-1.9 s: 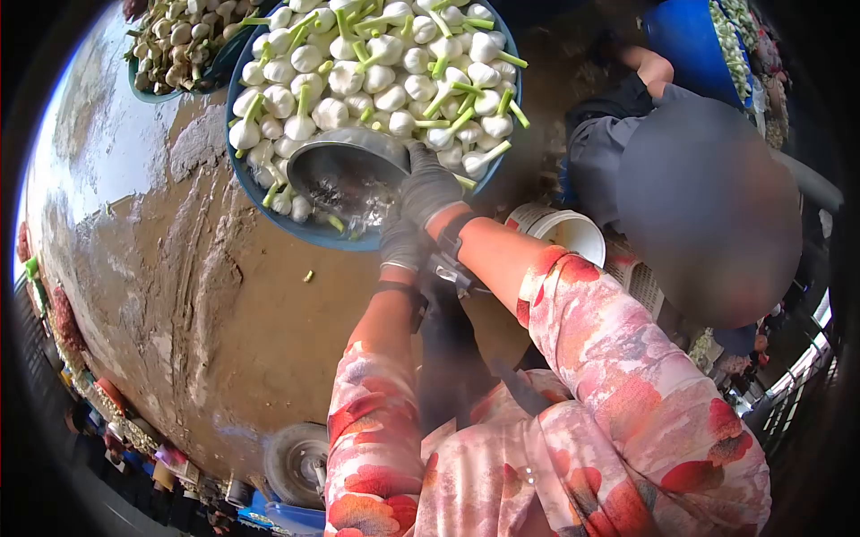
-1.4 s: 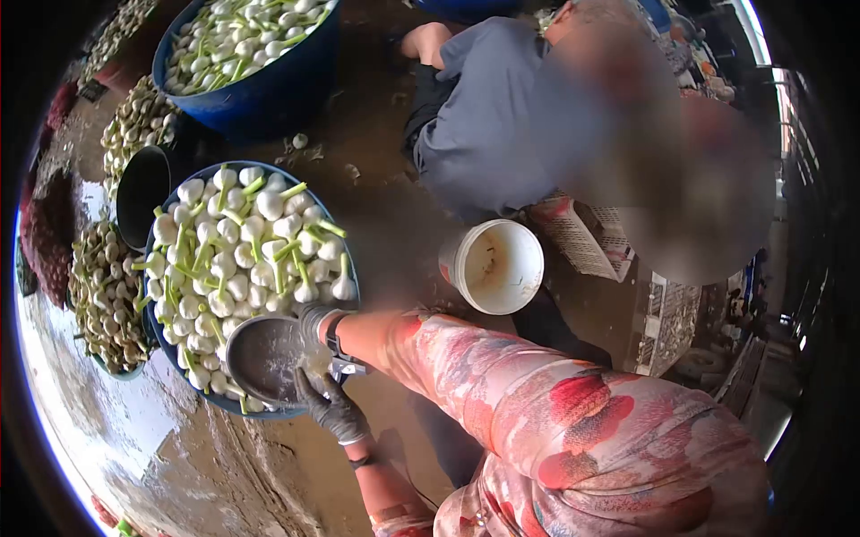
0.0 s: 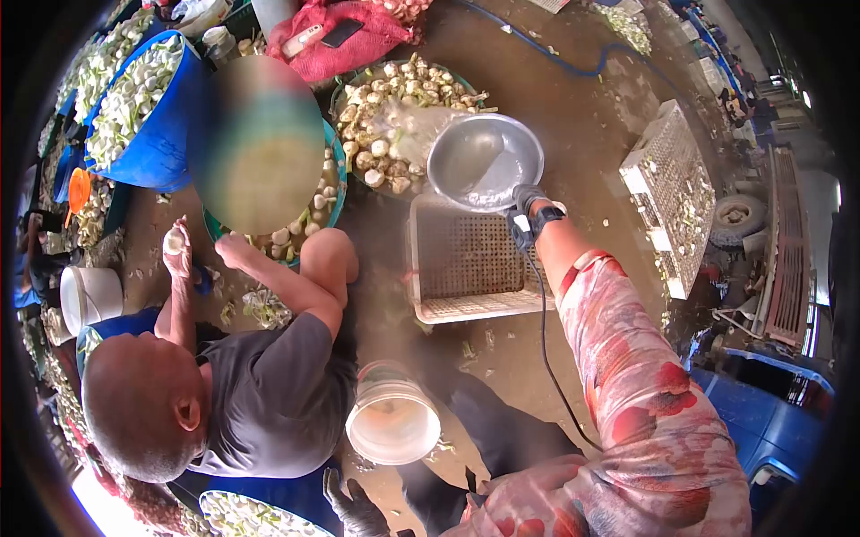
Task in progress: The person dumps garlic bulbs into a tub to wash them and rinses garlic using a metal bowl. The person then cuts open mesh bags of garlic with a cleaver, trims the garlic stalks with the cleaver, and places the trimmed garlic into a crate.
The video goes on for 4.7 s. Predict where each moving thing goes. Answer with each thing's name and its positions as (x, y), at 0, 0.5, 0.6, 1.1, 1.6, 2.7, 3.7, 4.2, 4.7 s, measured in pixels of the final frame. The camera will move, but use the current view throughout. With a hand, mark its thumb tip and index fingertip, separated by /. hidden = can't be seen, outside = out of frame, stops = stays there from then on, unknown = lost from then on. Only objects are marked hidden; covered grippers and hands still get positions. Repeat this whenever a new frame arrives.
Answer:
metal bowl: (485, 162) (514, 190) (508, 181) (487, 295) (351, 534) outside stops
white plastic bucket: (392, 419) (392, 419) (392, 419) (392, 419) (392, 419) (388, 452) (379, 490) stops
white plastic crate with red straps: (481, 259) (481, 259) (481, 259) (481, 259) (481, 259) (508, 312) (541, 408) (525, 459) outside
left hand: (351, 483)/(333, 472) (378, 481)/(363, 472) (381, 483)/(366, 472) (400, 500)/(384, 491) outside (418, 470)/(420, 464) outside outside outside
right hand: (512, 203)/(508, 206) (537, 213)/(536, 217) (531, 200)/(530, 203) (537, 275)/(535, 270) (427, 517)/(415, 504) (551, 325)/(552, 311) (595, 460)/(597, 445) (523, 526)/(521, 511) outside

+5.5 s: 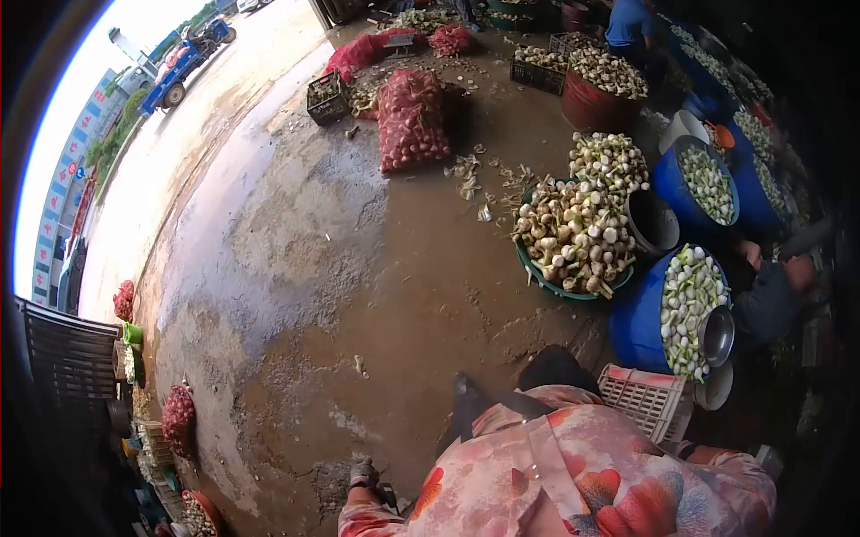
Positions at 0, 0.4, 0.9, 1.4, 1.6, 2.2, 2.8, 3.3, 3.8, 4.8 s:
white plastic crate with red straps: (645, 405) (601, 306) (509, 137) (502, 115) (504, 115) (494, 110) stops
black plastic crate of trimmings: (328, 98) (328, 98) (328, 98) (328, 98) (328, 98) (328, 98) (328, 98) (327, 95) (310, 110) (319, 99)
cleaver with wooden handle: hidden hidden hidden hidden hidden (333, 73) (333, 73) (333, 73) (333, 73) (322, 92)
left hand: (368, 443)/(370, 443) (332, 219)/(333, 220) (313, 251)/(312, 254) (349, 88)/(349, 92) (361, 97)/(361, 101) (350, 89)/(352, 93) (323, 99)/(321, 104) (336, 111)/(337, 113) (298, 112)/(296, 117) (327, 94)/(329, 94)
right hand: (641, 457)/(641, 447) (623, 311)/(632, 308) (521, 97)/(530, 95) (491, 55)/(499, 55) (496, 68)/(503, 67) (415, 82)/(425, 84) (402, 81)/(420, 79) (406, 84)/(421, 81) (412, 89)/(425, 88) (422, 94)/(428, 93)

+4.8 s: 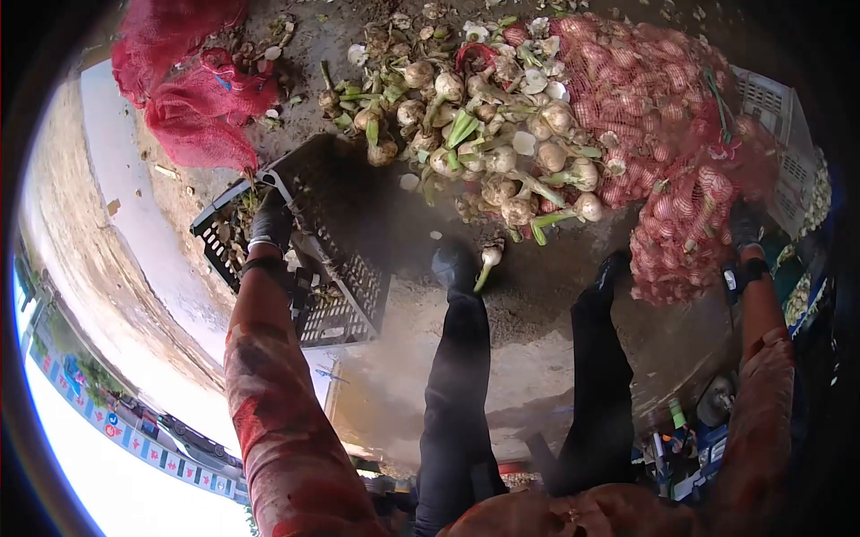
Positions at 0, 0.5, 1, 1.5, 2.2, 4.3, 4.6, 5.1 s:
cleaver with wooden handle: (298, 239) (299, 305) (649, 375) (783, 386) (795, 305) (748, 317) (738, 294) (739, 284)
red mesh garlic bag with green tie: (696, 215) (693, 200) (717, 217) (780, 294) (729, 221) (747, 252) (679, 255) (671, 234)
left hand: (286, 200)/(283, 186) (260, 304)/(258, 298) (544, 397)/(518, 383) (707, 382)/(703, 383) (714, 146)/(702, 139) (691, 283)/(694, 272) (604, 407)/(601, 408) (570, 281)/(550, 264)
right hand: (736, 190)/(747, 185) (731, 191)/(758, 199) (727, 183)/(734, 175) (734, 354)/(720, 341) (762, 329)/(755, 316) (725, 315)/(718, 314) (719, 292)/(711, 293) (721, 244)/(704, 236)

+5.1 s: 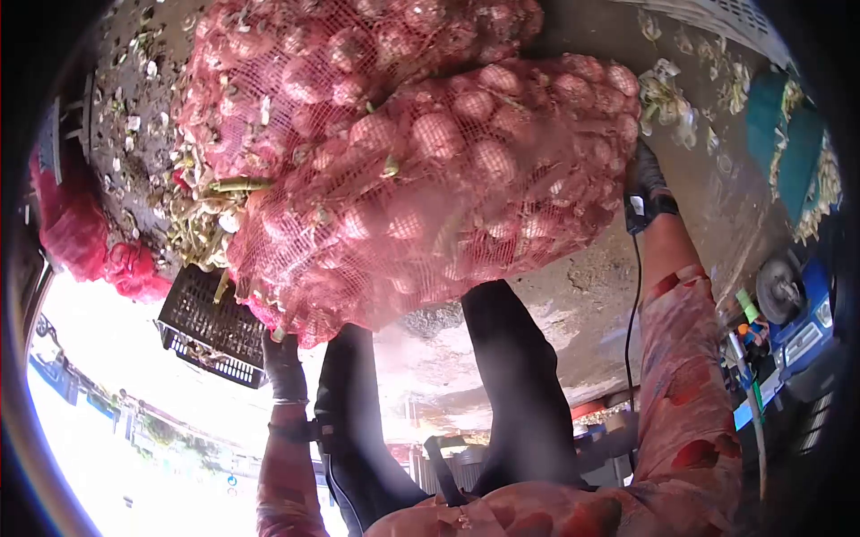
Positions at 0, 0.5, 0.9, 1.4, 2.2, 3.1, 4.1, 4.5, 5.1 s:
cleaver with wooden handle: (687, 186) (684, 169) outside hidden hidden hidden hidden hidden hidden
red mesh garlic bag with green tie: (430, 195) (406, 238) (337, 374) outside hidden hidden hidden hidden hidden
left hand: (291, 331)/(279, 318) (287, 346)/(291, 330) (341, 428)/(359, 401) outside outside unknown
right hand: (639, 124)/(605, 123) (646, 264)/(649, 239) outside/(532, 521) unknown

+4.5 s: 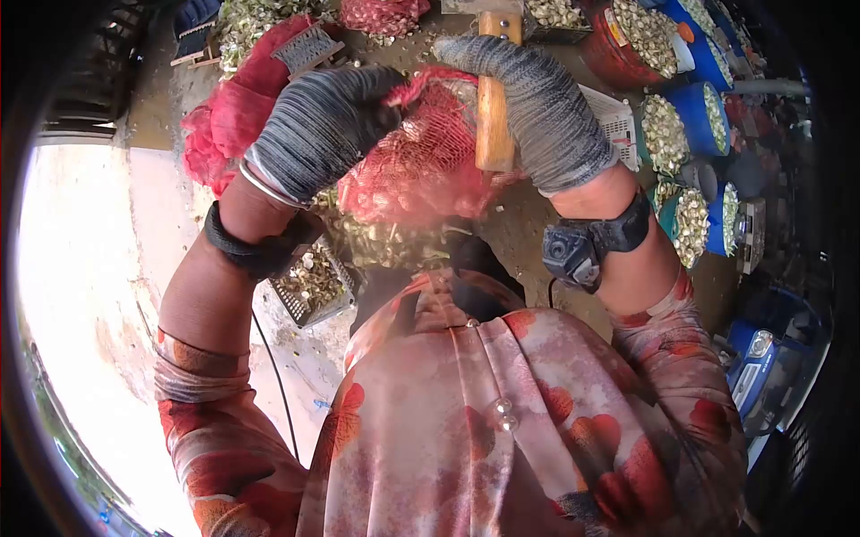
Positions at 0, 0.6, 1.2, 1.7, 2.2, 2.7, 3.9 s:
cleaver with wooden handle: (497, 40) (465, 94) (509, 73) (555, 55) (642, 112) (672, 135) (667, 231)
red mesh garlic bag with green tie: (419, 154) (376, 178) (389, 183) (402, 184) (417, 210) (379, 284) (466, 308)
left hand: (403, 121)/(401, 93) (395, 185)/(385, 189) (394, 218)/(386, 212) (228, 280)/(231, 253) (309, 242)/(312, 225) (227, 270)/(238, 247) (427, 332)/(424, 326)
right hand: (475, 64)/(438, 52) (467, 147)/(449, 148) (448, 164)/(451, 160) (528, 87)/(513, 87) (651, 88)/(632, 51) (700, 94)/(679, 48) (654, 257)/(652, 256)

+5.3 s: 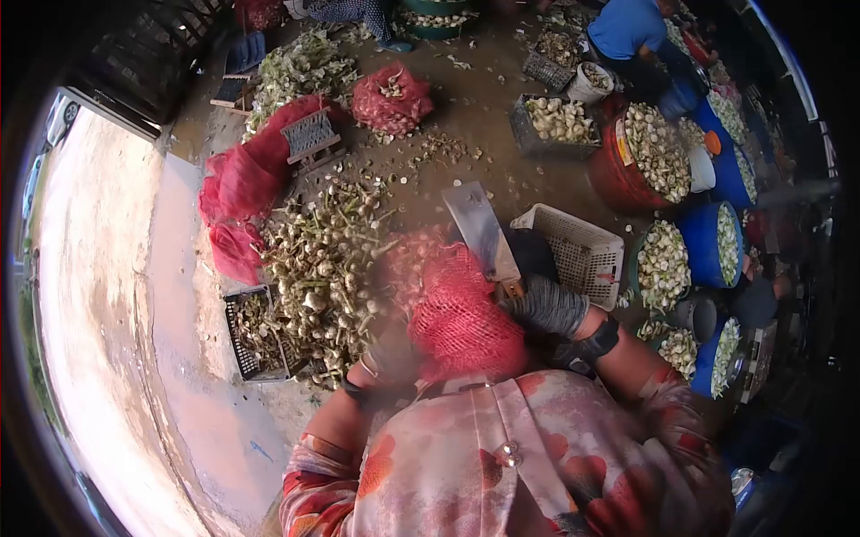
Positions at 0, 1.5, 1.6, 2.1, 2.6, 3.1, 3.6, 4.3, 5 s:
white plastic crate with red straps: (571, 252) (571, 252) (571, 252) (571, 252) (571, 252) (571, 252) (566, 268) (543, 192) (552, 200)
cleaver with wooden handle: (485, 242) (170, 107) (157, 105) (326, 107) (293, 119) (334, 174) (343, 220) (355, 212) (340, 211)
red mesh garlic bag with green tie: (460, 315) (192, 122) (181, 132) (211, 201) (211, 201) (211, 201) hidden hidden hidden
left hand: (423, 327)/(438, 310) (340, 154)/(337, 172) (359, 143)/(359, 164) (382, 102)/(384, 104) (358, 57)/(355, 59) (471, 202)/(486, 209) (519, 239)/(537, 239) (494, 166)/(501, 165) (496, 199)/(514, 190)
right hand: (495, 313)/(488, 292) (188, 116)/(188, 102) (171, 119)/(172, 103) (304, 94)/(303, 102) (278, 94)/(274, 96) (321, 159)/(314, 159) (327, 197)/(328, 198) (343, 198)/(340, 198) (325, 194)/(322, 194)

